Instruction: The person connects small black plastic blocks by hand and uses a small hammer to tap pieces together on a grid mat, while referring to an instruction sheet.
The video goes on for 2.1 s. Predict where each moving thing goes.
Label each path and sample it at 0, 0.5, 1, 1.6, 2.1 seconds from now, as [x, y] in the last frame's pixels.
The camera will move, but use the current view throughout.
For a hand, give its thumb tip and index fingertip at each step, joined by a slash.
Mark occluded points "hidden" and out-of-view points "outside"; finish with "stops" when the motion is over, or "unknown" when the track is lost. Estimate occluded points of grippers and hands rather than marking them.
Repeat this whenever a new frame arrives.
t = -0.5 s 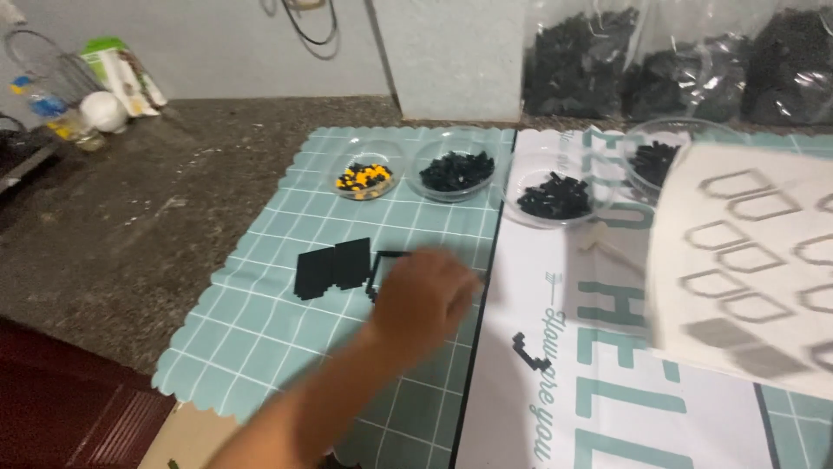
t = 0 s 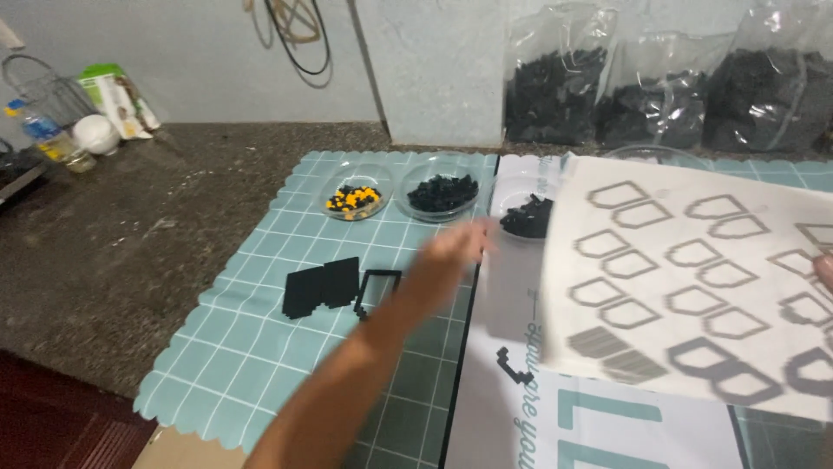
white instruction sheet with diagrams: hidden [619, 243] [573, 226] [622, 265] [647, 251]
left hand: [470, 232]/[494, 227] [487, 299]/[494, 277] [481, 304]/[479, 276] [497, 325]/[505, 292] [480, 307]/[509, 311]

